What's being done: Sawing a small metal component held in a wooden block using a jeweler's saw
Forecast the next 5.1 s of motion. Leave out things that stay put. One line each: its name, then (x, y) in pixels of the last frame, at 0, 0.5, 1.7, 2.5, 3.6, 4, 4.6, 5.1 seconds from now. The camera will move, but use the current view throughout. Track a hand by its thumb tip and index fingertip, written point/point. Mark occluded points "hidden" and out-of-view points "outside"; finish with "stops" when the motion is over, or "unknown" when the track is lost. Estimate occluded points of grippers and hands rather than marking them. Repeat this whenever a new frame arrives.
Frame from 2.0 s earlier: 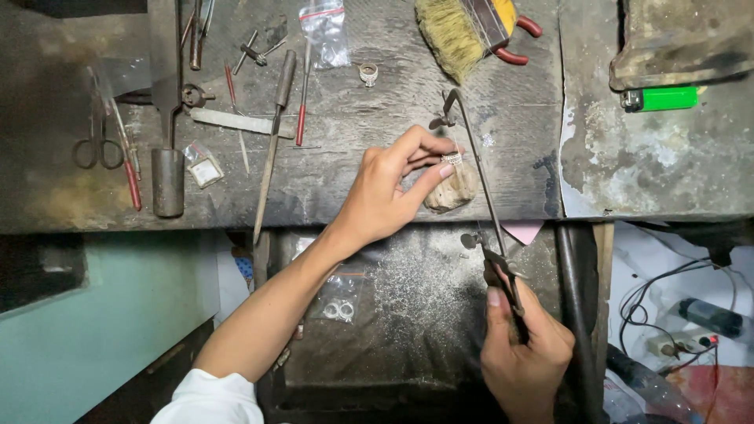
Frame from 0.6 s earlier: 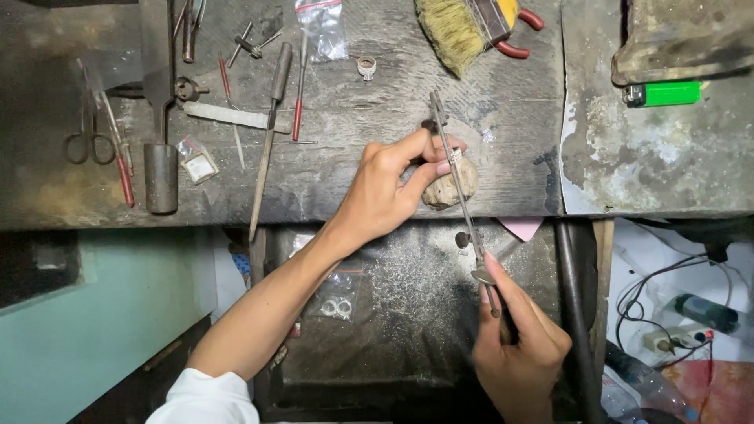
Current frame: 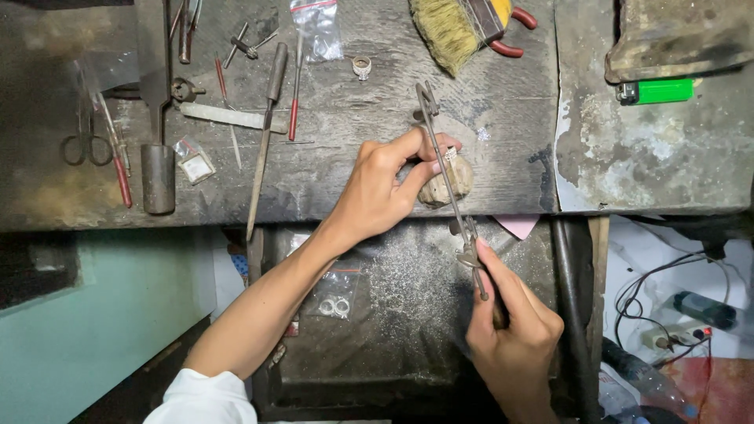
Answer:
jeweler's saw: (455, 203) (463, 208) (460, 188) (545, 198) (469, 207) (467, 207) (453, 208) (469, 187)
left hand: (432, 162)/(436, 163) (434, 160)/(430, 170) (439, 163)/(429, 165) (448, 168)/(441, 149) (444, 163)/(434, 168) (445, 163)/(440, 158) (434, 163)/(455, 140) (444, 162)/(435, 164)
right hand: (484, 275)/(483, 247) (496, 288)/(493, 257) (485, 265)/(486, 236) (527, 284)/(534, 263) (487, 284)/(493, 258) (486, 285)/(488, 259) (486, 278)/(483, 250) (484, 271)/(493, 242)

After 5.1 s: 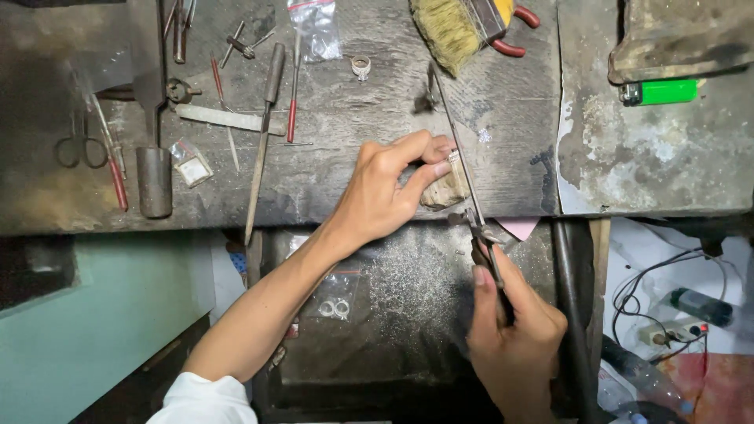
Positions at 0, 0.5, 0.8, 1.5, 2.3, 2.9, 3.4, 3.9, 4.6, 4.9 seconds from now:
jeweler's saw: (470, 191) (496, 219) (497, 218) (523, 199) (522, 205) (490, 208) (477, 210) (475, 206) (486, 194) (483, 196)
left hand: (444, 166)/(435, 168) (444, 165)/(440, 162) (445, 165)/(439, 165) (445, 165)/(437, 165) (454, 173)/(447, 157) (447, 165)/(446, 163) (443, 165)/(431, 171) stops
right hand: (484, 275)/(494, 246) (500, 304)/(505, 278) (498, 300)/(502, 268) (518, 302)/(527, 277) (515, 296)/(526, 272) (502, 292)/(513, 272) (496, 288)/(502, 262) (493, 281)/(496, 258) (499, 276)/(502, 251) (498, 279)/(505, 256)

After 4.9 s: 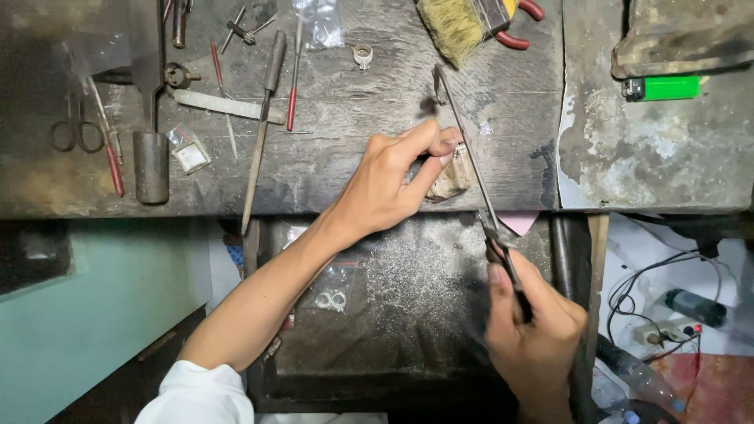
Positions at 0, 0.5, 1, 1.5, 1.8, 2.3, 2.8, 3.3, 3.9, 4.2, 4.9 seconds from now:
jeweler's saw: (483, 188) (495, 207) (484, 207) (474, 203) (471, 203) (454, 207) (460, 182) (471, 205) (478, 210) (511, 200) (488, 204)
left hand: (441, 156)/(436, 160) (443, 152)/(437, 157) (452, 157)/(447, 151) (450, 157)/(440, 161) (448, 158)/(438, 160) (437, 160)/(449, 153) (442, 158)/(438, 165) (438, 159)/(440, 162) (445, 157)/(438, 163) (445, 158)/(443, 162) (445, 160)/(443, 159)
right hand: (495, 273)/(504, 249) (513, 291)/(523, 267) (501, 291)/(508, 265) (489, 286)/(495, 258) (482, 283)/(487, 255) (476, 285)/(480, 256) (474, 262)/(479, 231) (481, 284)/(485, 257) (486, 297)/(479, 312) (484, 283)/(485, 255) (478, 286)/(486, 265)

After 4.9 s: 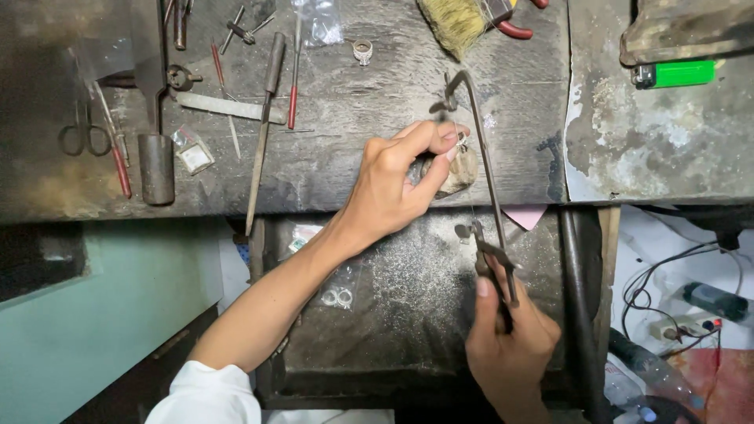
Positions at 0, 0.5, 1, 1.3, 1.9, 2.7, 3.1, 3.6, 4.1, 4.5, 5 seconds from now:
jeweler's saw: (494, 198) (537, 185) (547, 185) (486, 198) (478, 200) (477, 199) (476, 198) (469, 179) stops
left hand: (448, 153)/(446, 152) (449, 149)/(451, 148) (451, 145)/(460, 131) (452, 151)/(456, 142) (450, 145)/(439, 153) stops
right hand: (485, 282)/(493, 260) (513, 285)/(522, 264) (515, 284)/(521, 258) (493, 285)/(507, 263) (496, 280)/(500, 254) (493, 278)/(496, 252) (494, 279)/(495, 252) (488, 259)/(491, 233) (490, 258)/(496, 238) stops

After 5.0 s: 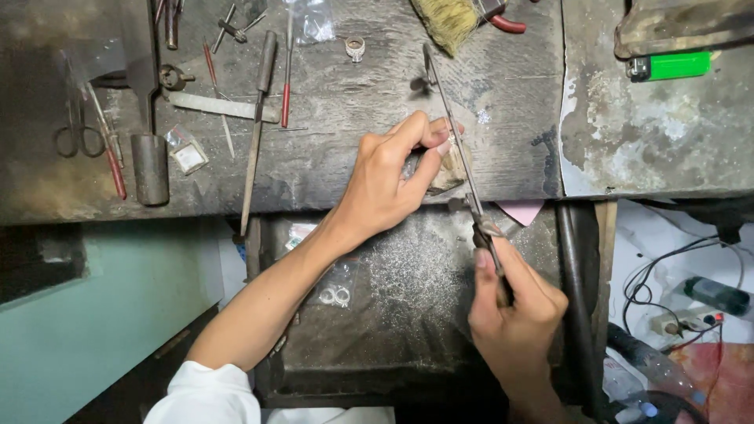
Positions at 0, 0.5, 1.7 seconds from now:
jeweler's saw: (468, 174) (482, 188) (469, 188)
right hand: (483, 255)/(490, 236) (496, 274)/(503, 248) (489, 269)/(493, 240)

